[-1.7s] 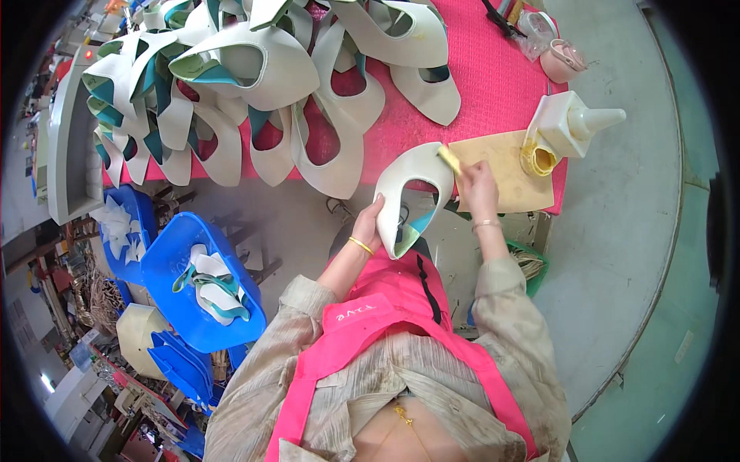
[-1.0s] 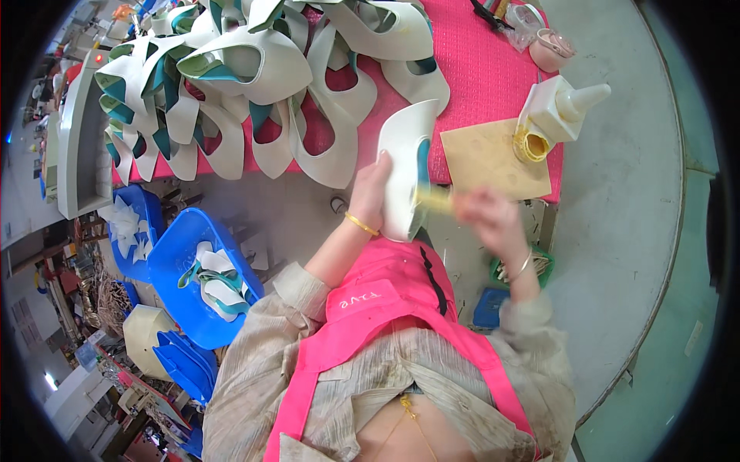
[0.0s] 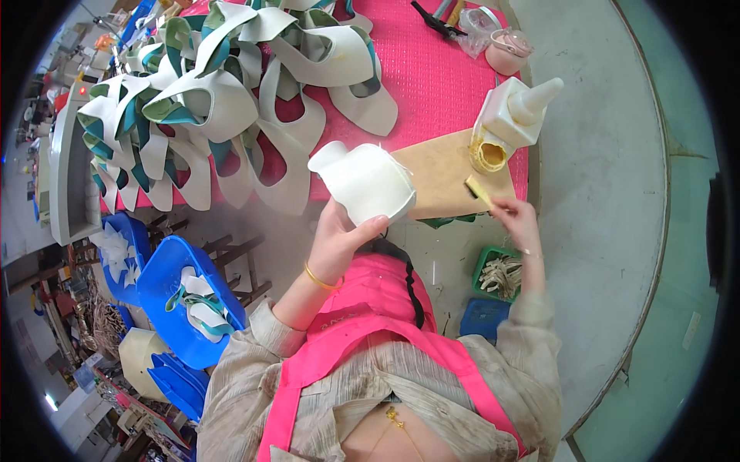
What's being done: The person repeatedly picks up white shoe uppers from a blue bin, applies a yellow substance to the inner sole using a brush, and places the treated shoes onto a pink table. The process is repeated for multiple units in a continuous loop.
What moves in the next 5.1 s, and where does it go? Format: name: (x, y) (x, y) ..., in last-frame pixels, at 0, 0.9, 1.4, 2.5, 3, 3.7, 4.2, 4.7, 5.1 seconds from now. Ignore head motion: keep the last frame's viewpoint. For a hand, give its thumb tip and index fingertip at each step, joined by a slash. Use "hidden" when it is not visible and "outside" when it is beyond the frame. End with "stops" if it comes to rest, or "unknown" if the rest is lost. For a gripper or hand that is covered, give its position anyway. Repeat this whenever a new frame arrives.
yellow-handled brush: (482, 194) (363, 143) (398, 142) (381, 230) (471, 224) (420, 198) (247, 282) (193, 302) (163, 292)
white shoe upper with teal lining: (365, 182) (330, 176) (341, 175) (324, 214) outside hidden hidden hidden hidden
white shoe upper with teal lining: hidden hidden hidden hidden hidden hidden hidden (216, 302) (181, 307)
left hand: (387, 220)/(369, 178) (304, 129)/(334, 124) (334, 163)/(353, 160) (312, 196)/(326, 186) outside (289, 181)/(301, 168) (206, 308)/(210, 313) (209, 303)/(211, 306) (196, 319)/(195, 319)
right hand: (497, 212)/(495, 201) (396, 171)/(387, 153) (397, 165)/(392, 148) (399, 234)/(392, 219) (477, 242)/(480, 234) (429, 218)/(427, 208) (255, 284)/(244, 278) (197, 310)/(193, 298) (171, 310)/(167, 296)

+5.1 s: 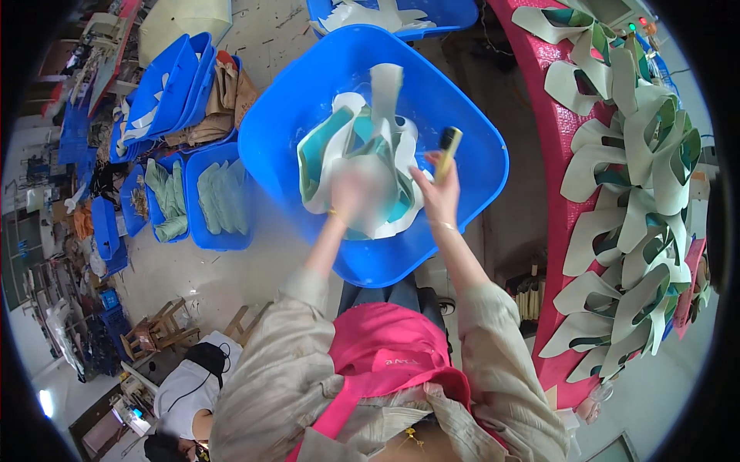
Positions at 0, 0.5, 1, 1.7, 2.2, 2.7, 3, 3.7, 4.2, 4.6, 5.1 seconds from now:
yellow-handled brush: (446, 156) (462, 118) (536, 254) (591, 390) (578, 402) (558, 419) (538, 440) (532, 431) (508, 435) (538, 424) (536, 429)
white shoe upper with teal lining: (376, 144) (246, 247) (462, 252) (591, 336) (598, 364) (591, 378) (603, 391) (601, 403) (554, 404) (544, 405) (549, 388)
left hand: (365, 181)/(360, 174) (209, 265)/(195, 239) (408, 268)/(437, 223) (583, 363)/(586, 350) (588, 380)/(591, 366) (600, 380)/(591, 380) (580, 432)/(569, 424) (605, 419)/(586, 433) (560, 408)/(548, 400) (553, 404)/(555, 391) (555, 377)/(552, 382)
right hand: (412, 172)/(432, 157) (449, 133)/(457, 123) (475, 288)/(479, 253) (579, 385)/(574, 382) (575, 401)/(572, 397) (550, 409)/(550, 408) (536, 420)/(543, 425) (538, 419)/(551, 420) (501, 435)/(509, 436) (530, 429)/(535, 428) (527, 435)/(532, 434)

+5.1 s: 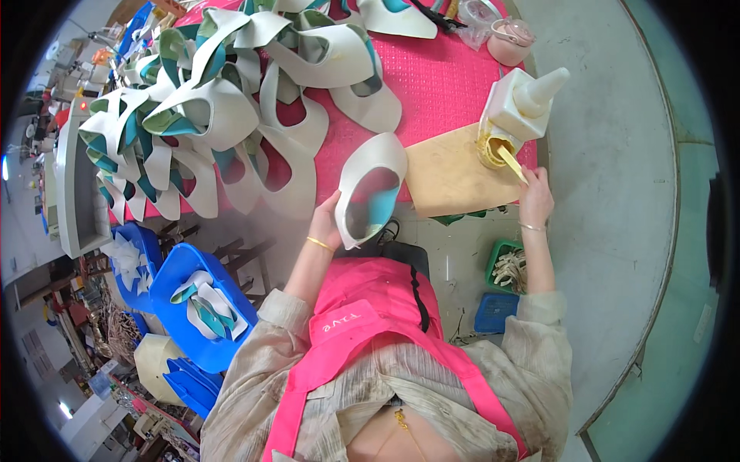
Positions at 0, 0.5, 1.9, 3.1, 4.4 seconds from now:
yellow-handled brush: (513, 164) (393, 174) (370, 240) (422, 142) (386, 131)
white shoe upper with teal lining: (371, 188) (368, 199) (363, 177) (368, 171) (360, 152)
left hand: (339, 189)/(353, 190) (335, 203)/(350, 206) (314, 158)/(343, 167) (375, 204)/(368, 167) (318, 110)/(344, 107)
right hand: (520, 184)/(523, 172) (410, 186)/(410, 176) (404, 242)/(396, 230) (453, 180)/(448, 158) (395, 153)/(389, 138)

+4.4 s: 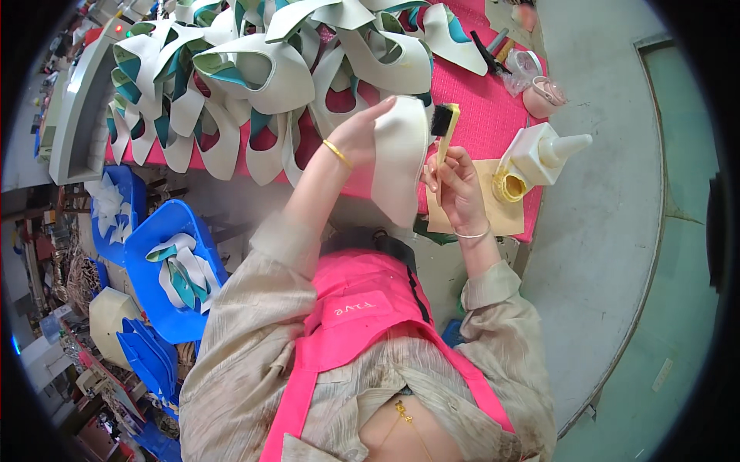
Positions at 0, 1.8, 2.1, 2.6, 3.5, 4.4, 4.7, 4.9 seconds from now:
yellow-handled brush: (444, 144) (453, 206) (508, 212) (455, 242) (253, 248) (148, 251) (128, 232) (122, 221)
white shoe upper with teal lining: (400, 156) (428, 136) (514, 72) (473, 75) stops
white shoe upper with teal lining: hidden hidden hidden hidden hidden (146, 261) (130, 265) (123, 247)
left hand: (379, 106)/(401, 112) (414, 117)/(419, 104) (487, 54)/(492, 47) (424, 85)/(428, 87) (166, 262)/(162, 270) (167, 275)/(157, 277) (183, 278)/(176, 272) (153, 268)/(157, 260)
right hand: (447, 165)/(444, 151) (461, 216)/(464, 206) (502, 229)/(505, 223) (459, 259)/(465, 252) (258, 253)/(255, 244) (145, 270)/(147, 261) (129, 252)/(132, 244) (130, 248)/(126, 235)

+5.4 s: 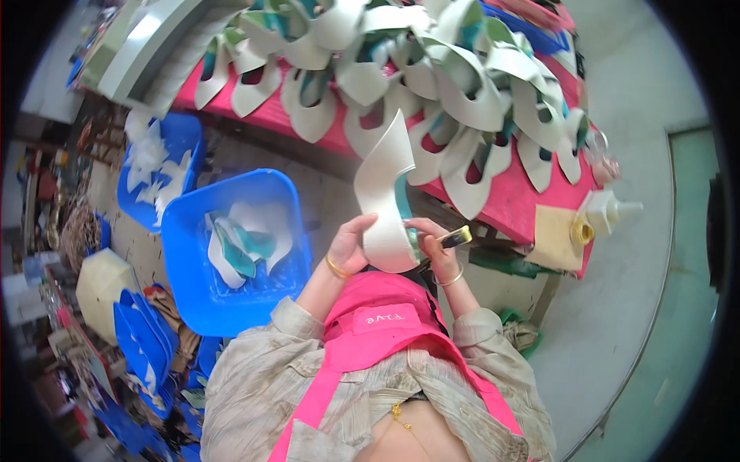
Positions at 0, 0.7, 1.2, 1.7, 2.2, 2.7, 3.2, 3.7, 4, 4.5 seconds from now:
yellow-handled brush: (451, 240) (579, 252) (584, 241) (521, 212) (529, 203) (522, 260) (580, 247) (582, 245) (585, 244) (585, 206)
white shoe upper with teal lining: (387, 199) (501, 248) (532, 225) (502, 224) (503, 228) (518, 219) (536, 207) (572, 208) (585, 215) (572, 217)
left hand: (370, 211)/(387, 210) (498, 246)/(497, 248) (514, 217)/(522, 224) (484, 222)/(493, 225) (482, 216)/(489, 223) (501, 202)/(508, 207) (535, 179)/(538, 188) (578, 225)/(569, 202) (586, 235)/(579, 213) (574, 196)/(571, 191)
right hand: (428, 238)/(411, 217) (573, 266)/(581, 261) (585, 254)/(588, 249) (530, 225)/(530, 218) (531, 218)/(530, 214) (535, 263)/(532, 255) (584, 263)/(584, 260) (585, 257)/(587, 256) (590, 257)/(593, 248) (589, 223)/(594, 214)

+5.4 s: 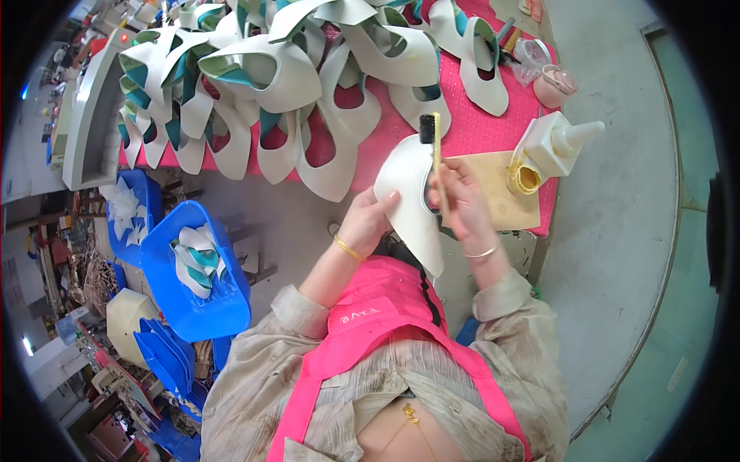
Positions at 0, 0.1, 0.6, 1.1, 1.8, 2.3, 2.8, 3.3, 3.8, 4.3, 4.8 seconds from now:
yellow-handled brush: (437, 156) (439, 153) (420, 200) (496, 210) (434, 205) (257, 251) (171, 247) (200, 263) (205, 273) (201, 274) (217, 248)
white shoe upper with teal lining: (408, 199) (399, 196) (396, 187) (489, 58) (399, 23) hidden hidden hidden hidden hidden hidden
white shoe upper with teal lining: hidden hidden hidden hidden hidden (222, 238) (175, 275) (194, 279) (200, 294) (195, 300) (200, 254)
white shoe upper with teal lining: hidden hidden hidden hidden hidden (199, 277) (199, 277) (212, 289) (231, 269) (231, 285) (200, 289)
left hand: (397, 194)/(406, 184) (389, 190)/(399, 179) (367, 159)/(384, 153) (455, 30)/(468, 31) (286, 182)/(298, 175) (199, 237)/(197, 245) (184, 279)/(178, 276) (173, 287)/(175, 289) (176, 263)/(167, 251) (193, 272)/(195, 260) (176, 282)/(173, 279)
right hand: (445, 170)/(441, 164) (449, 171)/(446, 167) (440, 210)/(438, 197) (500, 229)/(505, 225) (441, 218)/(442, 212) (261, 254)/(259, 245) (170, 270)/(177, 264) (202, 283)/(203, 281) (208, 293)/(205, 286) (205, 290)/(201, 285) (215, 271)/(216, 262)

